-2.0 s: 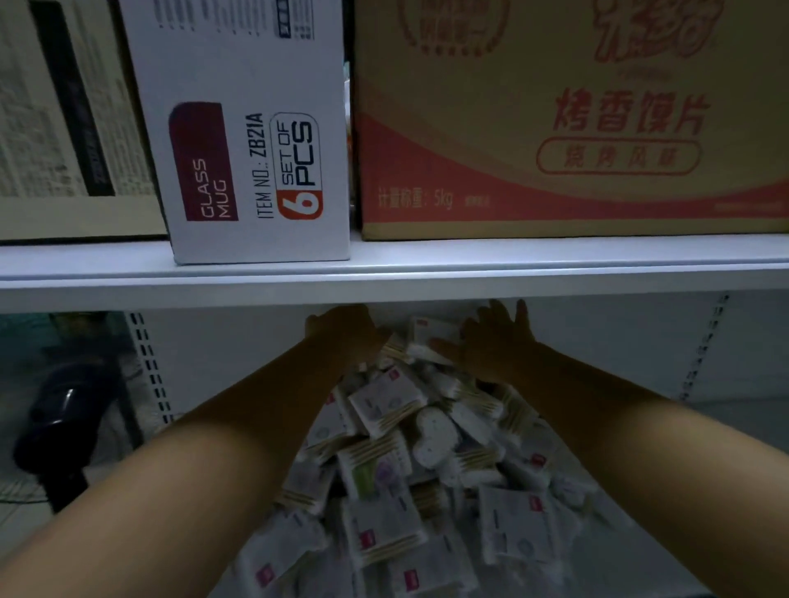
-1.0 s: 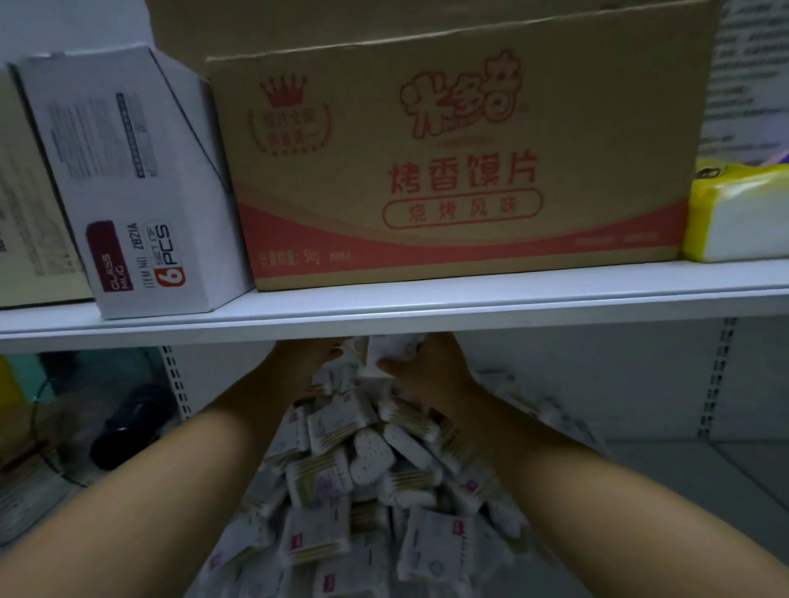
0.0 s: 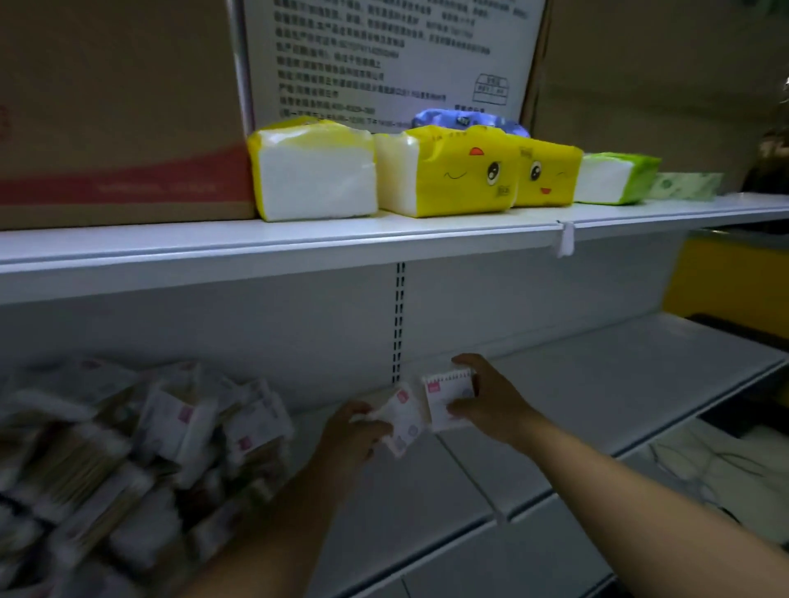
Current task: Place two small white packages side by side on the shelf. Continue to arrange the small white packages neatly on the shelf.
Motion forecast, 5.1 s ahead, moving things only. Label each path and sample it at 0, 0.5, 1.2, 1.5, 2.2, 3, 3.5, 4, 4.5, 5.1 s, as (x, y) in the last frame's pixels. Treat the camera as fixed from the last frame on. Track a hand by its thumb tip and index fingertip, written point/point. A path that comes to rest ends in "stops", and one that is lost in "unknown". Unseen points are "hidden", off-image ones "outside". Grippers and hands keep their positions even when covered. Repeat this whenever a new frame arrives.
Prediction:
white cotton swab packet: (399, 419) (405, 397) (425, 367) stops
white cotton swab packet: (449, 398) (462, 391) (485, 381) (477, 371) (454, 356) stops
white cotton swab packet: (173, 423) (173, 423) (173, 423) (173, 423) (173, 423) (173, 423) (176, 418) (163, 374) outside outside
left hand: (388, 429)/(377, 415) (408, 417)/(397, 400) (427, 381)/(412, 368) (419, 381)/(402, 368) (413, 378)/(396, 368) (283, 462)/(288, 457) (93, 561)/(125, 558) (77, 398)/(52, 361) outside outside
right hand: (448, 402)/(448, 358) (467, 398)/(475, 371) (488, 388)/(492, 380) (482, 379)/(483, 368) (459, 362)/(461, 348) (382, 435)/(379, 419) (186, 413)/(220, 388) (178, 348)/(179, 334) (69, 390)/(126, 352) (103, 366)/(120, 356)

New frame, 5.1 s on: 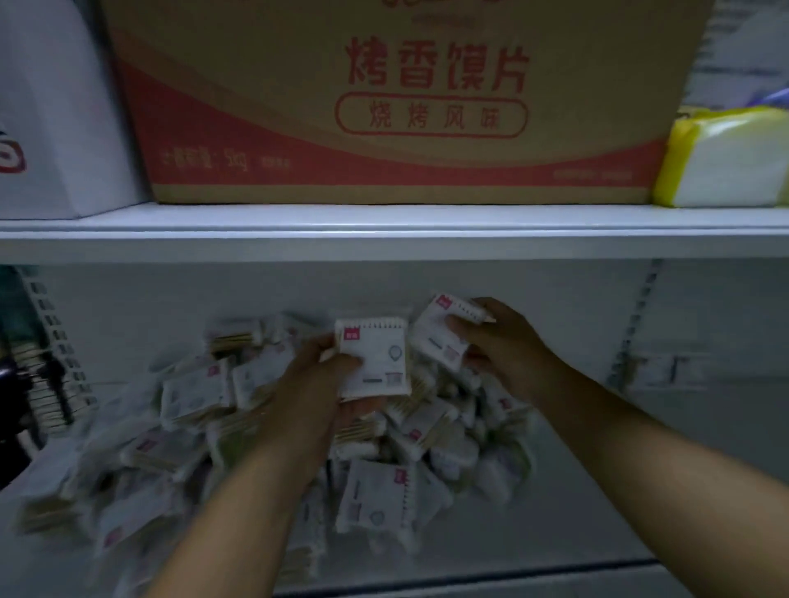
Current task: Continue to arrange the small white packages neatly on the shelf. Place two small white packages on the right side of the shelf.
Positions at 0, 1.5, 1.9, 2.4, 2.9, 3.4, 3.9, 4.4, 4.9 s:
white cotton swab packet: (372, 358) outside (762, 383) (748, 376) (742, 373) stops
white cotton swab packet: (446, 330) outside outside (784, 373) (777, 371) stops
left hand: (360, 359)/(364, 340) outside (753, 390)/(737, 381) (739, 384)/(715, 373) (738, 389)/(716, 376) (731, 385)/(724, 388) (776, 442)/(729, 406) (750, 566)/(637, 494) (488, 527)/(409, 478)
right hand: (448, 318)/(453, 312) outside outside outside/(779, 367) (787, 380)/(771, 363) (784, 379)/(768, 372) outside (774, 504)/(711, 438) (538, 419)/(497, 368)

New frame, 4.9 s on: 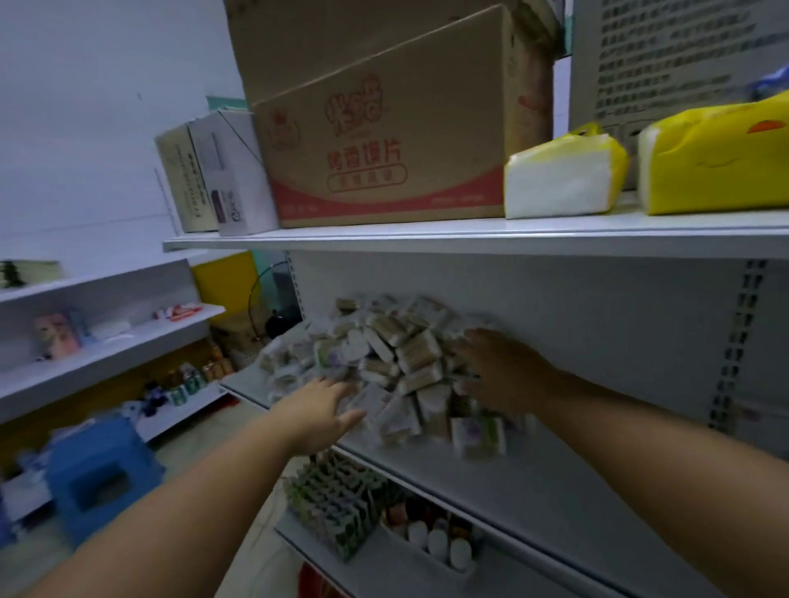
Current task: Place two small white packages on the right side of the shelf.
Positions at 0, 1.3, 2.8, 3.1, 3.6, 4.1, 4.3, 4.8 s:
white cotton swab packet: hidden (358, 300) outside outside outside outside outside outside
white cotton swab packet: hidden (394, 304) outside outside outside outside outside outside
left hand: (368, 408)/(357, 379) (347, 320)/(351, 285) outside outside outside outside outside outside
right hand: (456, 379)/(448, 339) (414, 301)/(412, 314) outside outside outside outside outside outside

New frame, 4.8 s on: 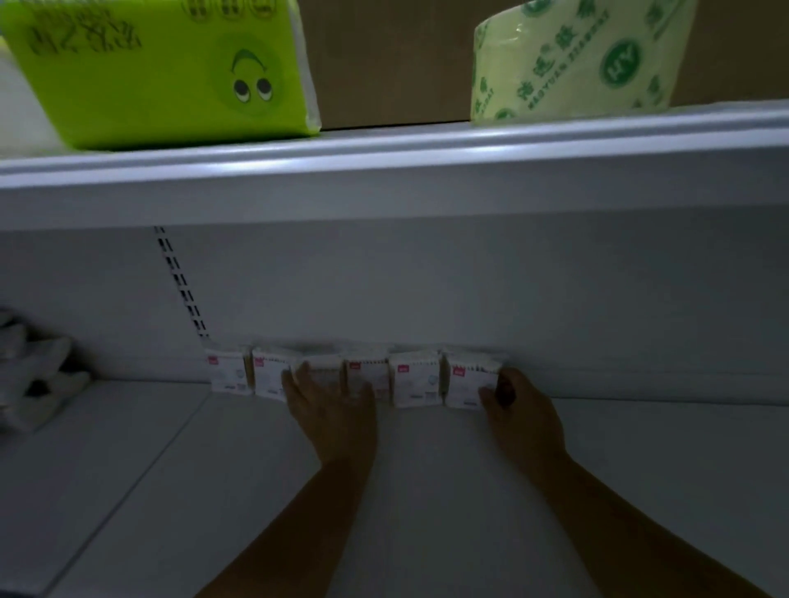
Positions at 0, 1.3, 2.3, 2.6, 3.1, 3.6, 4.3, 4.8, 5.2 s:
left hand: (366, 383)/(305, 366) (410, 364)/(322, 362) (432, 423)/(417, 371) (382, 415)/(346, 364) (380, 418)/(361, 377) (252, 392)/(249, 343) outside outside outside
right hand: (483, 385)/(490, 371) (480, 384)/(483, 374) (504, 384)/(510, 377) (496, 384)/(501, 377) (494, 382)/(507, 373) (351, 403)/(362, 372) outside outside outside

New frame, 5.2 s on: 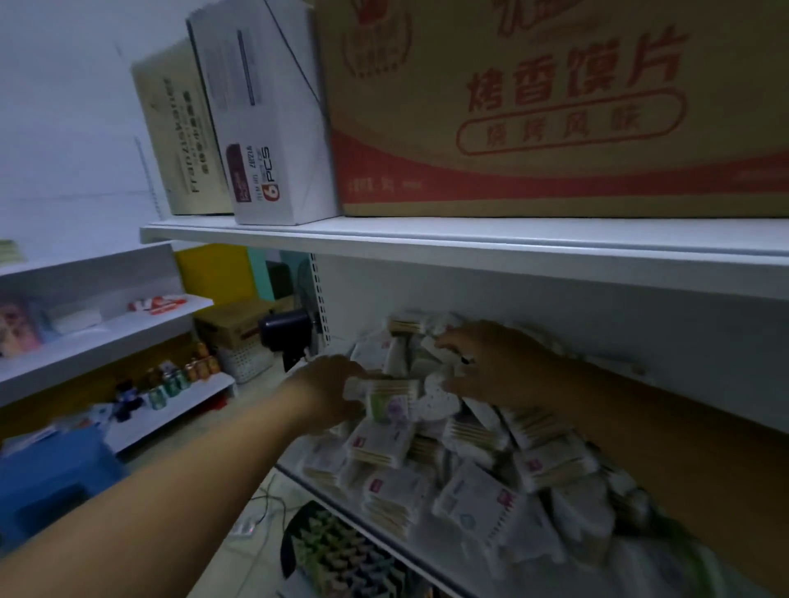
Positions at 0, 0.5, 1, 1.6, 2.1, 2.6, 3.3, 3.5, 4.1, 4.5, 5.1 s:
heart-shaped swab tub with purple flower: (391, 401) (401, 399) (364, 350) (421, 343) outside hidden hidden hidden hidden hidden hidden
heart-shaped swab tub with purple flower: (435, 398) (436, 394) (439, 396) (480, 364) hidden hidden hidden hidden hidden hidden hidden
left hand: (367, 401)/(370, 368) (395, 414)/(402, 372) (363, 370)/(361, 344) (423, 352)/(429, 346) unknown
right hand: (436, 379)/(430, 332) (436, 399)/(421, 370) (431, 402)/(427, 378) (486, 323)/(495, 336) unknown

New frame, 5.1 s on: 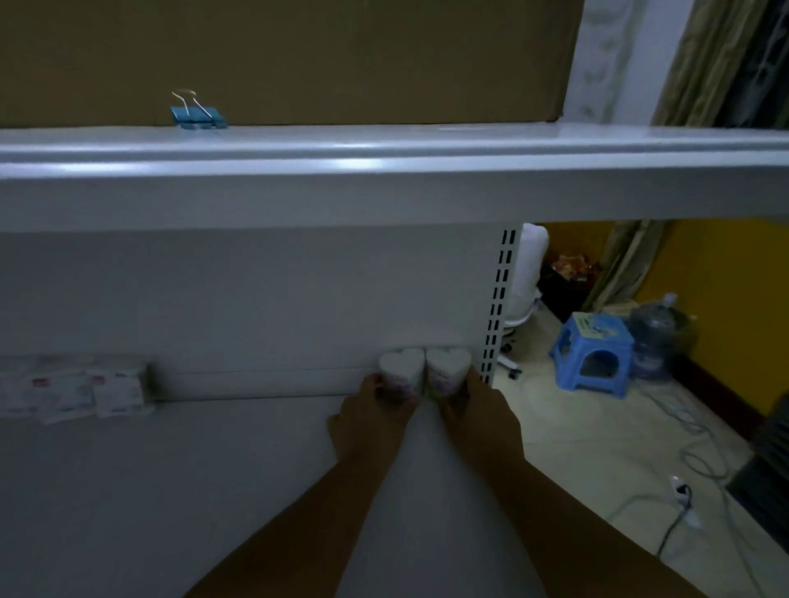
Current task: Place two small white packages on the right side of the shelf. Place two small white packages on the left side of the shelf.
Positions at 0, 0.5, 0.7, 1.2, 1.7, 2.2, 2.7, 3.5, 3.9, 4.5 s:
left hand: (414, 392)/(383, 379) (360, 429)/(338, 393) (215, 469)/(214, 412) outside outside outside outside outside outside outside
right hand: (439, 391)/(455, 369) (456, 406)/(474, 386) (321, 462)/(326, 426) outside outside outside outside outside outside outside

